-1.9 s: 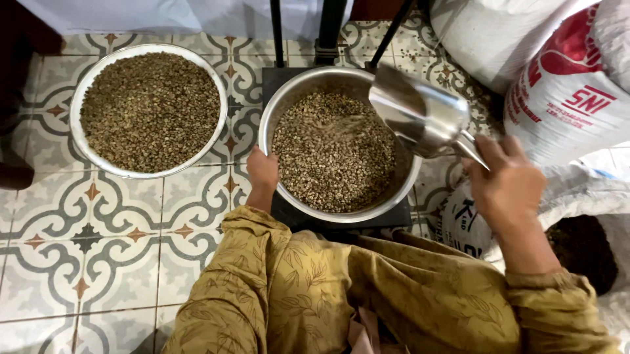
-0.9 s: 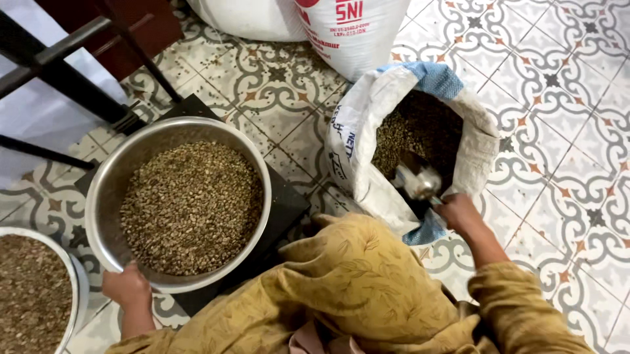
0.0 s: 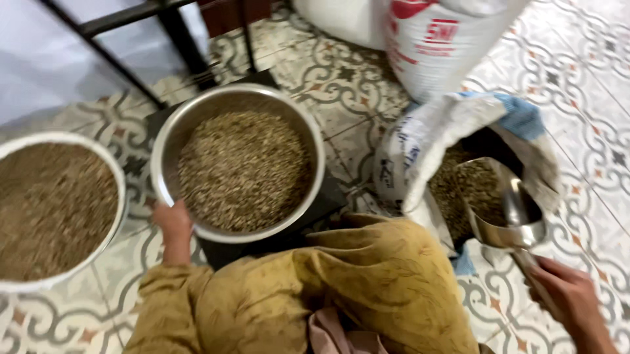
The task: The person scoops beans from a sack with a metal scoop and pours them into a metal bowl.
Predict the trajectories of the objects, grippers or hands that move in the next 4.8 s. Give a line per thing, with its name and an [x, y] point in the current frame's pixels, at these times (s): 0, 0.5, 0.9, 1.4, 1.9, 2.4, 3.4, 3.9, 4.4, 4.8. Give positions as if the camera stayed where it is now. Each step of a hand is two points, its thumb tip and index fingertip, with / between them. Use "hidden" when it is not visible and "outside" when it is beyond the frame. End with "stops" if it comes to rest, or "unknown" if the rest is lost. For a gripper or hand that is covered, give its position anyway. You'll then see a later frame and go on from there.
metal scoop: [502, 208] [334, 174] [308, 165] [316, 100] [489, 217] [467, 209] [447, 183] [296, 139] [339, 110] [494, 211]
left hand: [180, 203]/[177, 209] [173, 199]/[165, 201] [170, 198]/[165, 202] [174, 198]/[167, 200] [179, 203]/[171, 199] [180, 208]/[171, 214] [181, 202]/[174, 208] [173, 203]/[167, 206] [175, 201]/[167, 206] [179, 205]/[174, 201]
right hand: [526, 268]/[521, 252] [398, 194]/[393, 179] [355, 166]/[359, 162] [360, 117]/[369, 106] [544, 263]/[545, 255] [474, 247]/[475, 256] [507, 232]/[498, 227] [342, 159]/[342, 144] [390, 156]/[392, 130] [538, 266]/[549, 258]

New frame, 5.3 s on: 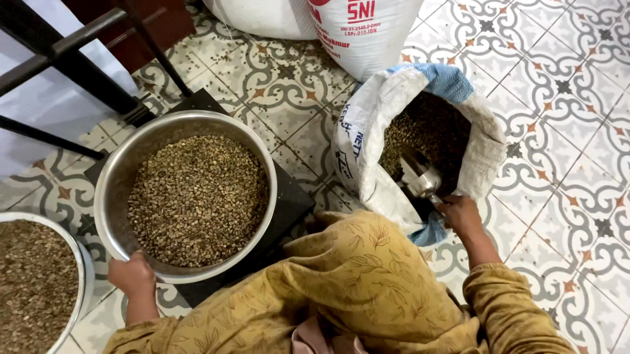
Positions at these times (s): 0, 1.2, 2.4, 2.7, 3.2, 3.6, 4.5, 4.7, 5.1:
metal scoop: [419, 174] [284, 174] [443, 186] [421, 176] [427, 170] [449, 174] [265, 182] [259, 150] [212, 126]
left hand: [136, 252]/[131, 264] [137, 248]/[133, 254] [140, 252]/[133, 248] [144, 250]/[130, 264] [141, 252]/[131, 265] [142, 251]/[134, 255] [133, 247]/[127, 251] [130, 247]/[125, 249] [132, 247]/[119, 251]
right hand: [436, 206]/[440, 212] [340, 184]/[342, 169] [477, 208]/[484, 214] [437, 204]/[439, 204] [444, 208]/[443, 209] [481, 229]/[476, 219] [312, 179]/[309, 169] [302, 151]/[317, 150] [261, 128]/[271, 117]

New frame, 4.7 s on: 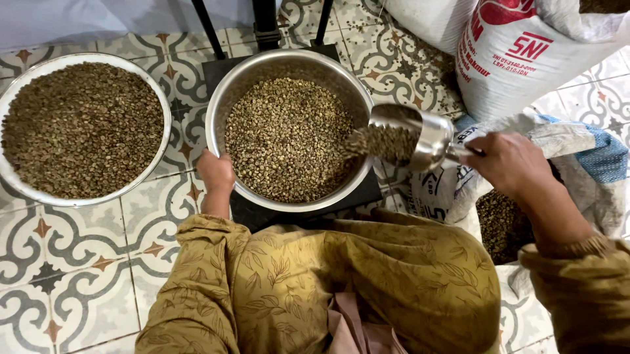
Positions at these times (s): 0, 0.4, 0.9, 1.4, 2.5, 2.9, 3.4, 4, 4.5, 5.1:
metal scoop: [411, 138] [383, 94] [511, 181] [522, 258] [543, 248] [481, 193] [355, 130] [542, 249] [512, 249] [512, 232]
left hand: [225, 156]/[220, 156] [230, 157]/[216, 155] [222, 163]/[218, 162] [224, 165]/[216, 171] [220, 167]/[213, 168] [223, 163]/[213, 164] [220, 164]/[209, 164] [223, 167]/[214, 161] [220, 169]/[207, 173] [222, 167]/[212, 171]
right hand: [458, 160]/[470, 166] [431, 120]/[442, 114] [570, 231]/[575, 225] [532, 287]/[537, 310] [542, 310]/[548, 300] [536, 253]/[538, 235] [407, 162]/[419, 143] [583, 319]/[576, 317] [518, 287]/[516, 291] [509, 281]/[505, 278]

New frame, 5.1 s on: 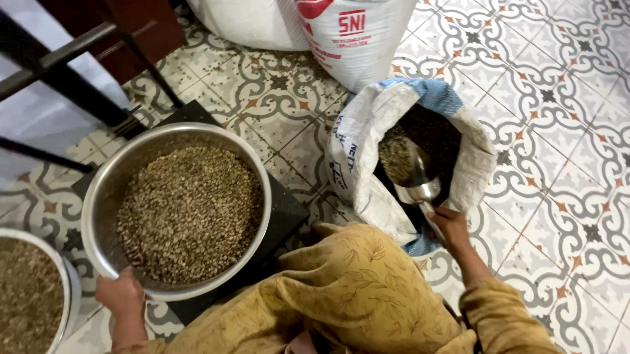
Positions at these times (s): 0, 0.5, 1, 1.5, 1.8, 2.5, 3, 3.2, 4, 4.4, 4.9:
metal scoop: [411, 172] [429, 167] [212, 183] [136, 172] [285, 125] [419, 178] [403, 163] [409, 163] [282, 167] [206, 122] [414, 164]
left hand: [129, 263]/[121, 272] [131, 256]/[122, 265] [124, 262]/[116, 270] [118, 260]/[109, 264] [130, 259]/[125, 265] [127, 264]/[114, 283] [126, 263]/[113, 277] [126, 263]/[117, 279] [124, 257]/[112, 264] [114, 258]/[109, 262] [131, 260]/[118, 268]
right hand: [430, 215]/[429, 214] [476, 210]/[469, 207] [269, 188]/[274, 175] [203, 168]/[191, 149] [338, 182]/[337, 164] [433, 213]/[437, 214] [406, 197]/[409, 195] [419, 206]/[424, 210] [334, 189]/[340, 167] [267, 139]/[255, 114] [465, 205]/[466, 193]

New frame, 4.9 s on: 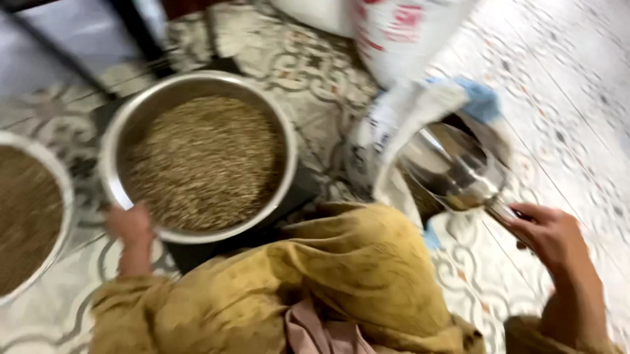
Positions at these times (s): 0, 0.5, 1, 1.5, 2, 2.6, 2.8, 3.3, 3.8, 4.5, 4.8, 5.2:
metal scoop: [457, 169] [447, 199] [429, 183] [431, 181] [435, 177] [294, 156] [284, 143] [422, 160] [452, 201] [440, 182] [474, 185] [357, 147]
left hand: [147, 204]/[132, 209] [142, 206]/[125, 209] [135, 210]/[117, 225] [139, 206]/[126, 213] [139, 202]/[127, 206] [137, 202]/[129, 205] [138, 201]/[128, 203] [139, 205]/[132, 207] [143, 204]/[135, 211] [143, 205]/[131, 218] [147, 200]/[135, 206] [143, 201]/[135, 209]
right hand: [500, 216]/[501, 206] [461, 224]/[467, 240] [431, 215]/[432, 221] [434, 231]/[432, 222] [489, 238]/[468, 218] [344, 160]/[348, 151] [333, 146]/[343, 138] [467, 184]/[465, 173] [467, 220]/[479, 239] [447, 224]/[446, 227] [501, 240]/[498, 233] [416, 180]/[415, 165]

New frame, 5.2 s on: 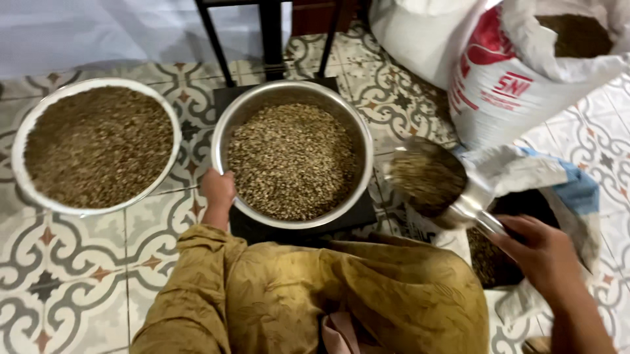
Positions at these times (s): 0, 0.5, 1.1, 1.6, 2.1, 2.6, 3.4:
metal scoop: [441, 185] [316, 147] [297, 136] [287, 125] [285, 133] [329, 169] [297, 144]
left hand: [227, 172]/[218, 176] [224, 168]/[212, 165] [227, 168]/[220, 166] stops
right hand: [495, 234]/[496, 220] [366, 170]/[366, 152] [341, 149]/[343, 141] [321, 135]/[328, 131] [328, 152]/[326, 137] [369, 187]/[367, 175] [341, 147]/[341, 145]

